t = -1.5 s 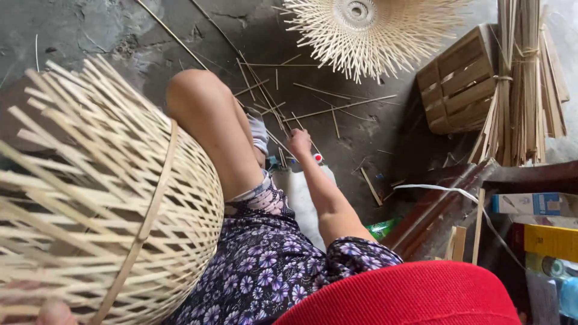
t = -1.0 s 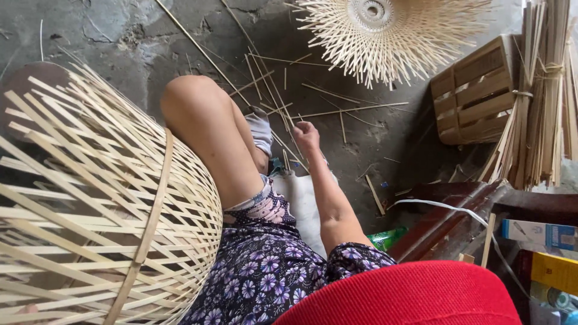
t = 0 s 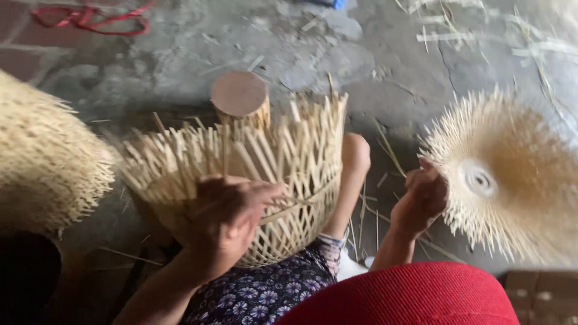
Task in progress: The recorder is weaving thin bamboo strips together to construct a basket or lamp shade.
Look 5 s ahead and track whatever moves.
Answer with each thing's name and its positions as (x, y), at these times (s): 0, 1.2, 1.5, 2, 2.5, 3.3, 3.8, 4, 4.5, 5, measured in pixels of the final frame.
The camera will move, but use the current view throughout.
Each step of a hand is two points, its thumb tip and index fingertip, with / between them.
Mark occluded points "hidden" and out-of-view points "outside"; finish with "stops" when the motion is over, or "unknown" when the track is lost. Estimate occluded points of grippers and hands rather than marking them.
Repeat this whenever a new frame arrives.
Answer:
unfinished woven bamboo basket: (248, 185) (241, 178) (234, 177) (240, 181) (238, 181) (243, 179) (240, 182) (242, 180) (244, 179) (238, 180)
long thin bamboo strip: hidden (368, 140) (355, 188) (321, 226) stops
short bamboo weaving strip: hidden (277, 173) (269, 174) (263, 176) (259, 172) (249, 176) (241, 172) (244, 172) (236, 172) (229, 170)
left hand: (264, 193)/(270, 186) (243, 198)/(232, 183) (245, 191)/(229, 166) (258, 188)/(243, 179) (261, 187)/(249, 189) (246, 186)/(230, 177) (238, 190)/(225, 166) (240, 186)/(230, 182) (239, 194)/(223, 178) (236, 191)/(215, 172)
right hand: (431, 175)/(424, 174) (313, 164)/(324, 161) (369, 159)/(368, 159) (272, 164)/(267, 148) (256, 171)/(257, 150) (256, 169)/(268, 157) (249, 170)/(246, 153) (247, 173)/(254, 157) (245, 171)/(246, 147) (233, 171)/(231, 151)

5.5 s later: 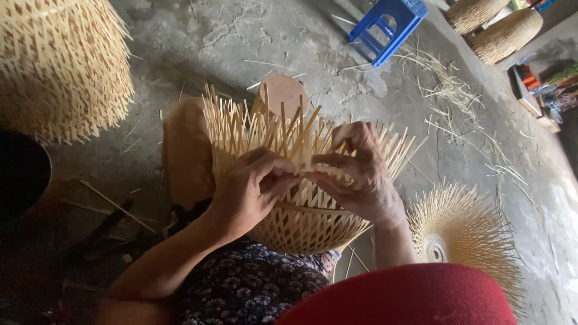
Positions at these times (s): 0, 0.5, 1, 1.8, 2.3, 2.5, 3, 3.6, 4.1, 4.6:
unfinished woven bamboo basket: (303, 179) (302, 179) (301, 179) (301, 178) (304, 177) (305, 173) (315, 172) (302, 178) stops
long thin bamboo strip: (343, 249) (343, 249) (343, 249) (343, 249) (343, 249) (343, 249) (365, 231) (330, 196) (353, 174) (371, 167)
short bamboo weaving strip: (303, 172) (295, 168) (294, 171) (296, 165) (287, 165) (291, 165) (288, 164) (298, 173) (299, 168) hidden
left hand: (294, 181)/(288, 172) (279, 180)/(282, 156) (286, 179)/(282, 172) (299, 179)/(302, 149) (300, 170)/(296, 164) (299, 171)/(294, 154) (298, 168)/(298, 161) (288, 169)/(291, 169) (294, 173)/(291, 165) (290, 168)/(273, 149)
right hand: (303, 182)/(312, 163) (300, 173)/(310, 153) (291, 177)/(304, 161) (286, 180)/(283, 166) (302, 198)/(312, 129) (357, 231)/(386, 206) (376, 254)/(385, 248) (397, 200)/(391, 198) (335, 174)/(339, 175) (337, 176)/(339, 174)

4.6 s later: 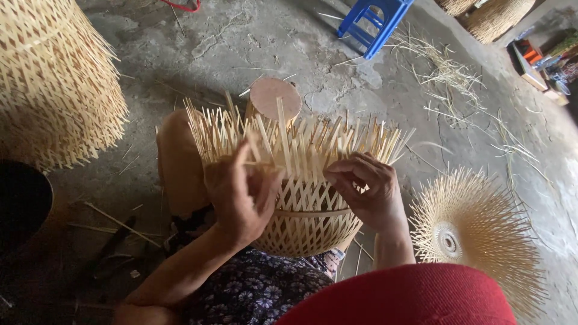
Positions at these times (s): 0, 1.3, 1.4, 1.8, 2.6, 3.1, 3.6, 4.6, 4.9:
long thin bamboo strip: (361, 162) (361, 177) (363, 177) (359, 178) (325, 186) (321, 184) stops
left hand: (281, 171)/(262, 154) (286, 158)/(274, 154) (282, 157)/(270, 154) (287, 155)/(269, 145) (312, 202)/(301, 168) (272, 170)/(266, 149) (281, 166)/(267, 165) (273, 173)/(260, 163) (276, 163)/(263, 164)
right hand: (329, 174)/(330, 172) (289, 235)/(305, 192) (290, 237)/(310, 189) (295, 235)/(313, 188) (332, 180)/(336, 176) (332, 180)/(337, 176) (335, 176)/(339, 173) stops

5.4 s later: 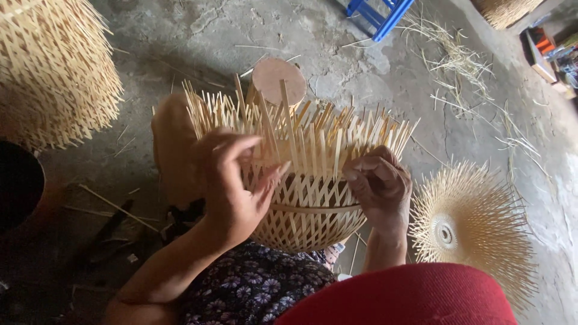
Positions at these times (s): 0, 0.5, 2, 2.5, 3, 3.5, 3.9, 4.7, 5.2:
left hand: (289, 162)/(266, 142) (295, 155)/(279, 155) (320, 198)/(305, 164) (305, 162)/(290, 134) (313, 159)/(295, 151) (314, 161)/(296, 153) (310, 204)/(291, 165) (315, 202)/(297, 158) (275, 174)/(256, 158)
right hand: (347, 169)/(349, 170) (346, 170)/(349, 169) (341, 169)/(348, 170) (340, 170)/(348, 171) (337, 171)/(346, 170) (335, 170)/(346, 171) (337, 173)/(348, 174) (330, 180)/(340, 175) (336, 182)/(343, 181)

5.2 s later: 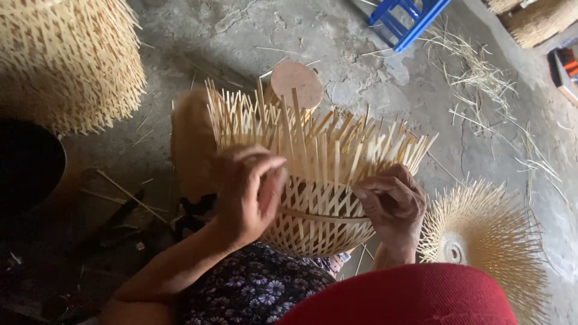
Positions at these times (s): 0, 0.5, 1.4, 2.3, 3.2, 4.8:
unfinished woven bamboo basket: (312, 179) (307, 180) (310, 179) (310, 175) (310, 174) (324, 172)
left hand: (296, 176)/(281, 159) (288, 157)/(275, 153) (299, 185)/(289, 167) (314, 192)/(294, 173) (317, 166)/(299, 165) (319, 202)/(304, 168)
right hand: (355, 189)/(362, 189) (356, 189)/(362, 188) (358, 188)/(362, 189) (355, 187)/(364, 187) (352, 183)/(360, 182) (367, 218)/(371, 217)

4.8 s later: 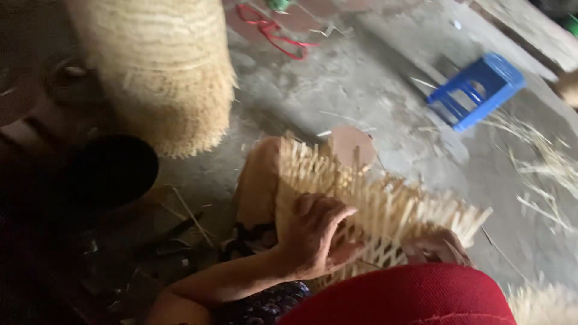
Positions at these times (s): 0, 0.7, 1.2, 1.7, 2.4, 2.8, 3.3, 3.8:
unfinished woven bamboo basket: (366, 217) (368, 211) (353, 214) (310, 202) (352, 213) (350, 213) (347, 216) (352, 214)
left hand: (360, 242)/(349, 207) (360, 234)/(352, 208) (346, 298)/(360, 256) (308, 234)/(312, 222) (308, 247)/(310, 206) (309, 249)/(316, 207) (323, 223)/(318, 191) (335, 225)/(339, 198)

